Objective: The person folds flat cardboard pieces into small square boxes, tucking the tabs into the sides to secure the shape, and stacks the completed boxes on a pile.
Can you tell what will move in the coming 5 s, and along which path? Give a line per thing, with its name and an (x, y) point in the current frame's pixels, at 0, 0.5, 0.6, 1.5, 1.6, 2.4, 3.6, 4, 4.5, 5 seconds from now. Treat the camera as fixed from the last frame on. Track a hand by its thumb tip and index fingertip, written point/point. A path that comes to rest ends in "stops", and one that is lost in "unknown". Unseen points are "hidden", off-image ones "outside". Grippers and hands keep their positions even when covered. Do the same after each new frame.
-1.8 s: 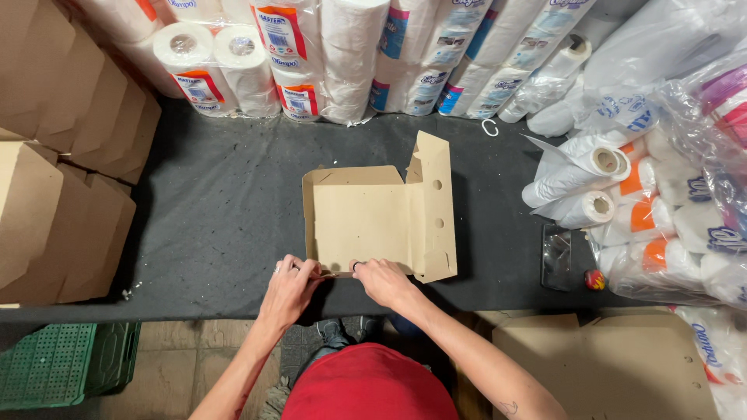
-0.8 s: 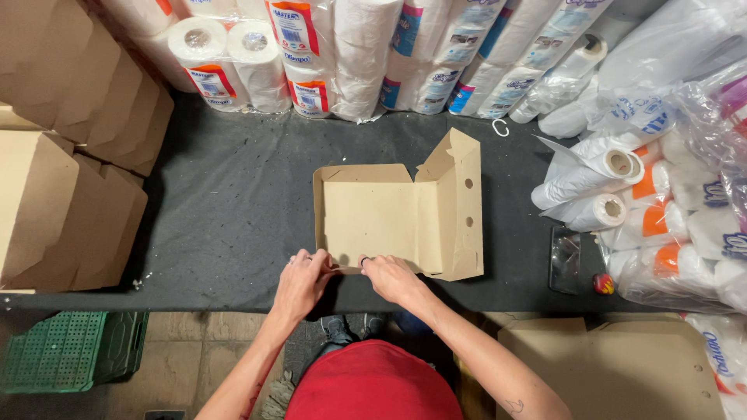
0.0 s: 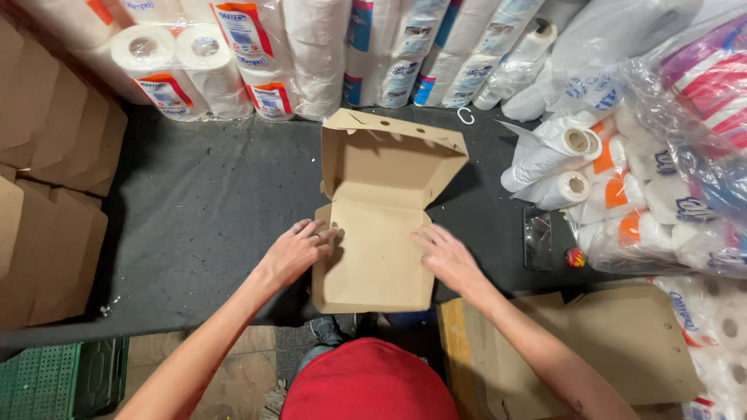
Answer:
brown cardboard clamshell box: (379, 210) (376, 189) (370, 190) (393, 214) (393, 214) (391, 208) (377, 187) stops
left hand: (318, 257)/(324, 253) (390, 269)/(384, 258) (396, 271)/(390, 259) (345, 273)/(341, 269) (349, 270)/(343, 269) (323, 273)/(320, 259) (384, 299)/(400, 290) (379, 287)/(374, 278) (284, 283)/(296, 275) (312, 275)/(311, 269)
right hand: (423, 258)/(427, 259) (415, 309)/(421, 303) (430, 304)/(431, 299) (430, 289)/(434, 264) (412, 284)/(415, 265) (364, 288)/(374, 280) (413, 281)/(409, 255) (403, 295)/(405, 280) (410, 296)/(409, 283) (396, 295)/(398, 277)

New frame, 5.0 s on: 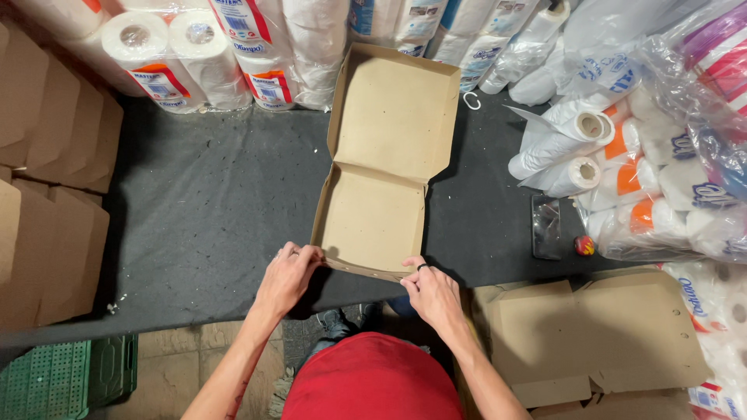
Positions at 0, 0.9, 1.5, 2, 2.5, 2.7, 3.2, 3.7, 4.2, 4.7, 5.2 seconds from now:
brown cardboard clamshell box: (382, 169) (379, 171) (382, 174) (365, 228) (354, 228) (308, 228) outside outside hidden hidden hidden
brown cardboard clamshell box: (589, 336) (589, 336) (589, 336) (589, 336) (589, 336) (589, 336) (589, 336) (589, 336) (589, 336) (627, 327) outside
left hand: (318, 264)/(317, 259) (316, 269)/(319, 264) (309, 264)/(303, 257) (276, 233)/(306, 242) (304, 262)/(290, 245) (259, 279)/(253, 269) outside outside (270, 259)/(267, 248) (385, 288)/(388, 289) (402, 297)/(402, 293)
right hand: (404, 283)/(405, 264) (414, 238)/(421, 224) (435, 210)/(439, 185) (441, 239)/(425, 241) (390, 271)/(406, 242) (353, 282)/(371, 242) (342, 302)/(342, 260) (425, 306)/(422, 298) (492, 366)/(507, 352) (598, 388)/(596, 377) (622, 337)/(665, 315)

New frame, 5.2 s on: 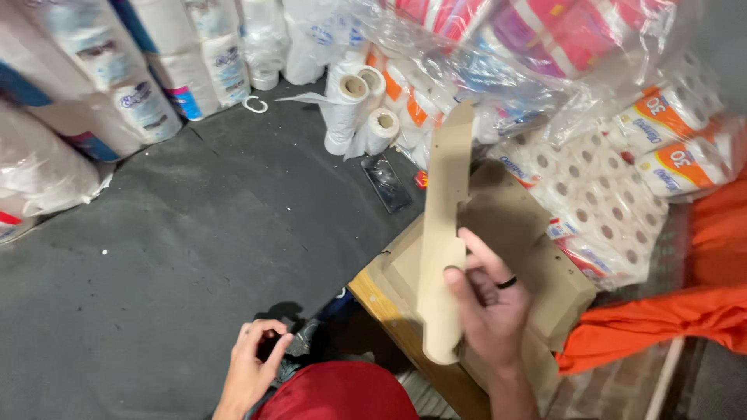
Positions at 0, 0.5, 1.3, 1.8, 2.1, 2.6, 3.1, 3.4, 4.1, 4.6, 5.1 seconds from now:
brown cardboard clamshell box: (447, 233) (228, 257) (224, 262) (222, 261) (215, 258) (228, 239) (222, 237) stops
left hand: (288, 339)/(286, 334) (276, 363)/(275, 344) (257, 317)/(258, 313) (265, 300)/(262, 292) (263, 302)/(256, 289) (186, 388)/(174, 369) (180, 352)/(174, 357) (185, 346)/(176, 359) (176, 353)/(170, 367) (181, 353)/(172, 366) (190, 346)/(169, 353)
right hand: (445, 274)/(464, 236) (86, 360)/(72, 304) (314, 290)/(305, 275) (287, 292)/(282, 287) (297, 292)/(260, 275) (275, 312)/(248, 299) (247, 299)/(222, 297) (233, 309)/(236, 316) (212, 323)/(225, 324) (206, 332)/(207, 327) (219, 323)/(207, 324)

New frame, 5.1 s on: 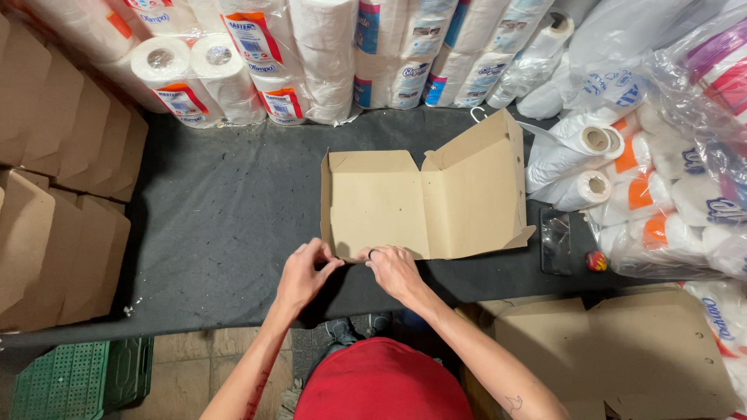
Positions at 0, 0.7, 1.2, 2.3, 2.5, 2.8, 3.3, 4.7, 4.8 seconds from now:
brown cardboard clamshell box: (423, 201) (407, 209) (396, 209) (397, 213) (391, 213) (383, 216) (370, 209) (377, 177) (379, 175)
left hand: (342, 264)/(328, 259) (368, 268)/(367, 259) (414, 275)/(408, 267) (375, 283)/(383, 255) (351, 270)/(356, 267) (345, 267)/(342, 262) (333, 266)/(336, 260) (393, 293)/(405, 288) (401, 290)/(405, 281)
right hand: (365, 263)/(357, 258) (477, 260)/(467, 259) (460, 313)/(463, 307) (482, 296)/(483, 286) (438, 292)/(438, 272) (380, 277)/(386, 273) (355, 264)/(362, 264) (413, 311)/(412, 274) (415, 306)/(416, 283)

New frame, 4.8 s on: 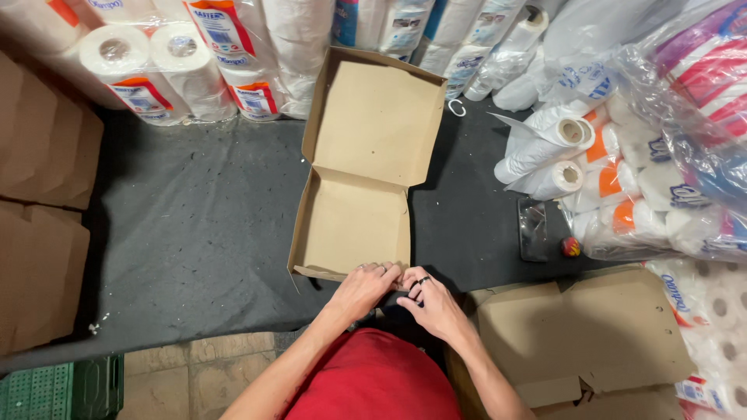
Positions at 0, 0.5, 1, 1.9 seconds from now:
left hand: (390, 288)/(393, 278) (291, 285)/(306, 275) (289, 277)/(294, 276) (299, 294)/(312, 284)
right hand: (405, 303)/(405, 280) (393, 290)/(397, 276) (396, 290)/(400, 277) (410, 204)/(419, 174)

